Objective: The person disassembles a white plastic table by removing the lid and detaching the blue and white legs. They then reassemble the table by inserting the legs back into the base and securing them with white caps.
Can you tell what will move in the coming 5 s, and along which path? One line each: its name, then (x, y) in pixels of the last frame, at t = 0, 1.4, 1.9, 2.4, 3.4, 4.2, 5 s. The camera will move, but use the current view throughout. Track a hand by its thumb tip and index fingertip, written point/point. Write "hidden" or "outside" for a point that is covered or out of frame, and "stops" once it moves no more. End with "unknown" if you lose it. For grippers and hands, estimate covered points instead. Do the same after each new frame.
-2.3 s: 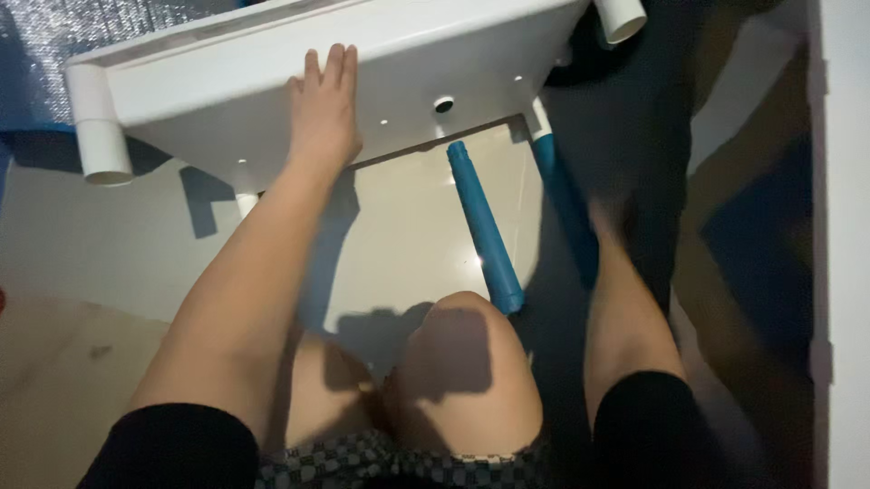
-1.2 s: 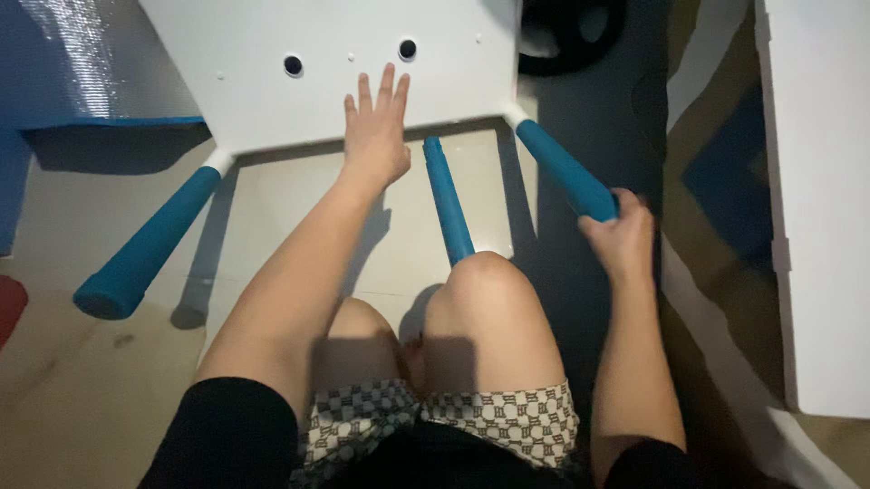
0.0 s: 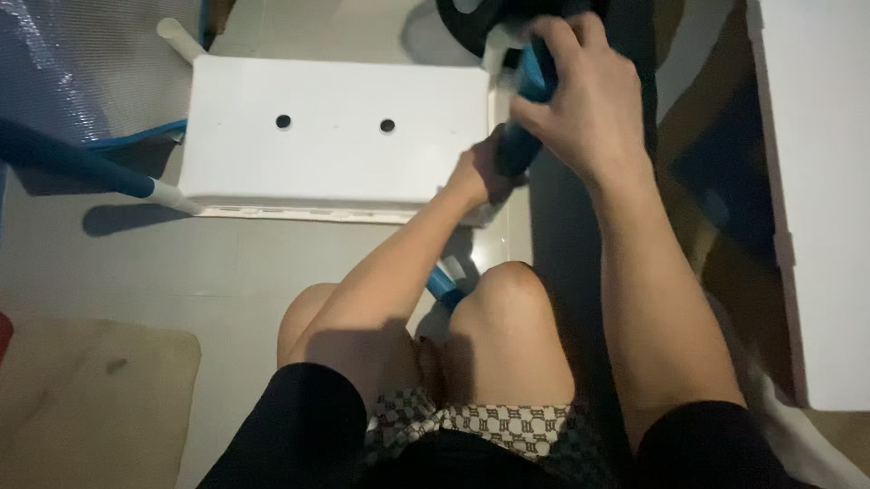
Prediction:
white plastic table base: (340, 133) (330, 114) (332, 122) (328, 118) (332, 120) (329, 117) (330, 110)
blue tapered table leg: (530, 102) (458, 49) (446, 60) (456, 41) (440, 45) (435, 51) (435, 37)
blue tapered table leg: (68, 160) (62, 130) (79, 122) stops
left hand: (524, 181)/(508, 131) (502, 86)/(488, 90) (510, 189)/(528, 177) (480, 135)/(467, 129) (481, 127)/(475, 125) (483, 131)/(478, 130) (477, 121)/(464, 116)
right hand: (516, 96)/(540, 25) (496, 153)/(489, 157) (499, 160)/(492, 165) (507, 166)/(500, 172) (507, 170)/(500, 177) (501, 171)/(495, 170) (453, 136)/(460, 128)

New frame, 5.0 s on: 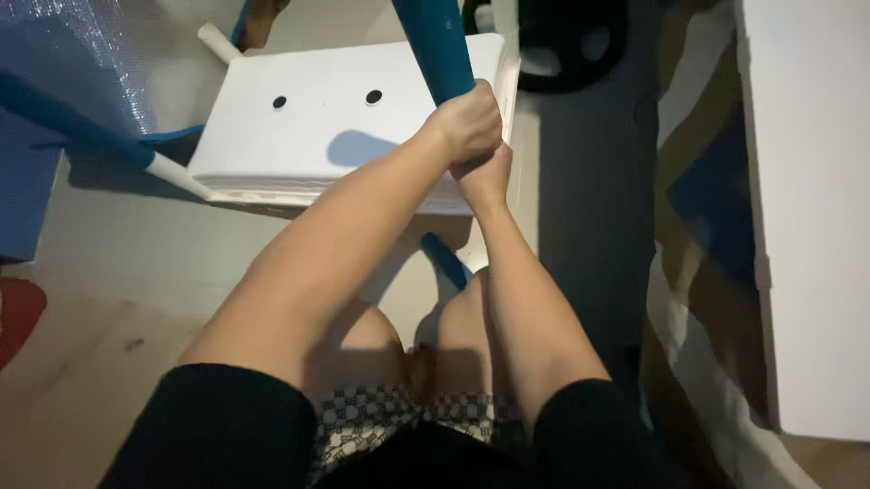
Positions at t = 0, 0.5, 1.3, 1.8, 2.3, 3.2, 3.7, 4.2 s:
white plastic table base: (340, 120) (354, 140) stops
blue tapered table leg: (440, 54) (281, 51) (407, 232) (406, 238) (403, 224) (351, 244) stops
blue tapered table leg: (449, 262) (449, 262) (449, 262) (449, 262) (439, 287) (428, 318) (351, 213) (342, 218)
short white tube leg: (490, 178) (494, 170) (482, 203) stops
left hand: (476, 138)/(463, 133) (420, 128)/(422, 102) (469, 254)/(480, 220) (462, 273)/(467, 246) (415, 231)/(430, 209) (314, 217)/(326, 178) (181, 141)/(99, 112) unknown
right hand: (451, 151)/(460, 144) (471, 171)/(479, 158) (527, 196)/(521, 201) (473, 311)/(478, 301) (474, 236)/(460, 209) (452, 315)/(448, 297) (412, 232)/(405, 200) (429, 266)/(408, 232)

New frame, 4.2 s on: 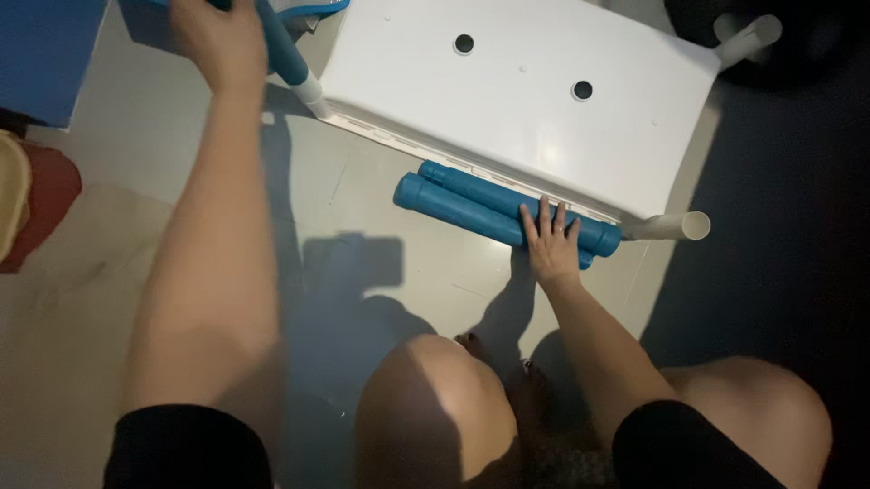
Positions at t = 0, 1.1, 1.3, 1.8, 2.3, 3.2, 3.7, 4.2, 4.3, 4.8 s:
blue tapered table leg: (519, 206) (546, 221) (548, 208) (547, 205) (545, 211) (535, 234) stops
blue tapered table leg: hidden (326, 50) (327, 48) (363, 29) (322, 29) (315, 55) (285, 34) (262, 2) outside outside
right hand: (535, 253)/(522, 209) (526, 254)/(524, 192) (526, 237)/(525, 179) (529, 245)/(523, 182) (503, 230)/(525, 170) (515, 233)/(509, 183) (501, 224)/(507, 162) (484, 226)/(500, 150) (475, 218)/(501, 146) (423, 179)/(408, 126)

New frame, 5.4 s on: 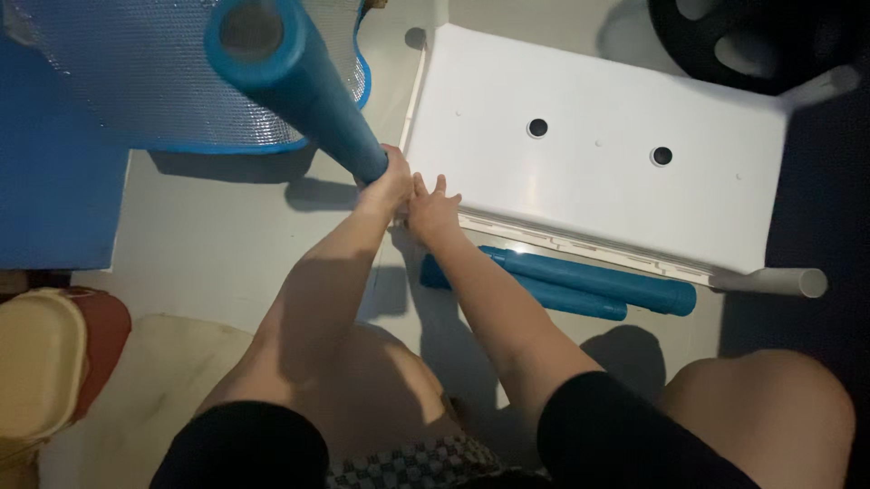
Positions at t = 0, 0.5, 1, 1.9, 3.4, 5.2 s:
blue tapered table leg: (310, 95) (314, 93) (336, 85) (292, 95) (473, 255) (510, 324)
left hand: (359, 166)/(384, 161) (357, 177)/(370, 176) (360, 168)/(382, 166) (383, 192)/(387, 182) (520, 269)/(538, 243) outside
right hand: (409, 224)/(411, 192) (397, 226)/(404, 185) (405, 237)/(405, 182) (373, 202)/(418, 172) (718, 203)/(717, 184) unknown

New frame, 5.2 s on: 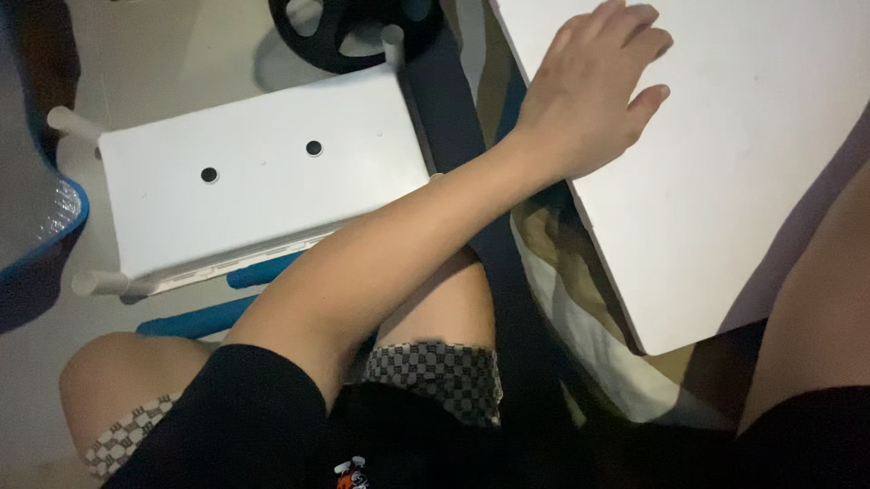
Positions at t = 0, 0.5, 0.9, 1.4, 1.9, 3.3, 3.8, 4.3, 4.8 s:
blue tapered table leg: (251, 305) (251, 305) (251, 305) (322, 336) (307, 328) (256, 344) stops
blue tapered table leg: hidden hidden hidden (281, 289) (262, 295) (240, 314) stops
short white tube leg: (433, 208) (433, 208) (433, 208) (433, 208) (433, 208) (449, 197) (453, 193) (451, 198) (455, 201)
left hand: (659, 92)/(661, 41) (619, 94)/(614, 51) (364, 260)/(359, 247) (343, 372)/(351, 364) (343, 350)/(346, 343) (329, 300)/(352, 259) (390, 229)/(409, 194) (402, 230)/(421, 201) (388, 226)/(420, 203)

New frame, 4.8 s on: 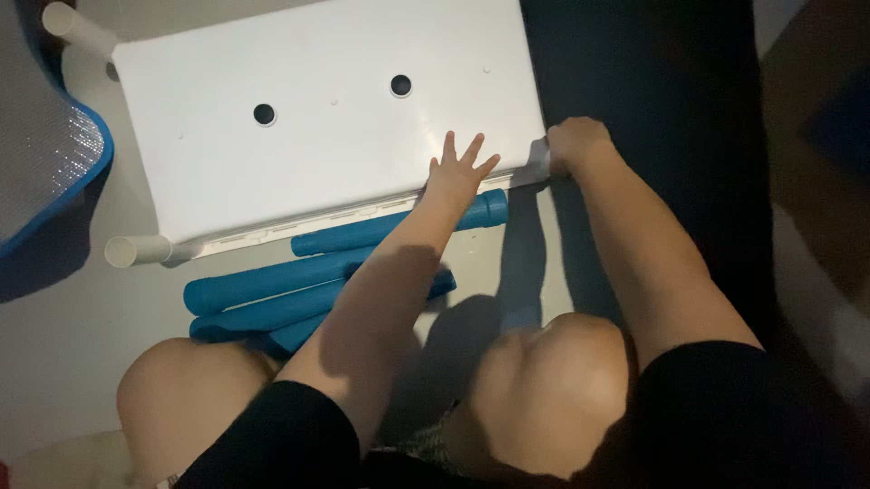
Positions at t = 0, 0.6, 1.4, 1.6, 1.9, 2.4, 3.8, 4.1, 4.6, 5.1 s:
short white tube leg: (551, 160) (561, 156) (555, 158) (563, 156) (563, 156) (559, 157) (550, 167) (564, 172) (555, 168) (555, 177)
left hand: (456, 181)/(497, 156) (463, 177)/(501, 154) (465, 180)/(500, 155) (464, 183)/(500, 157) (460, 183)/(500, 157) (454, 188)/(497, 159) (465, 204)/(499, 169) stops
right hand: (560, 166)/(564, 153) (549, 154)/(577, 137) (560, 160)/(575, 148) (548, 130)/(563, 138) (568, 148)/(564, 154) (544, 154)/(556, 144) (571, 176)/(580, 168) (557, 181)/(573, 180) (578, 185)/(582, 176) (558, 189)/(575, 179)

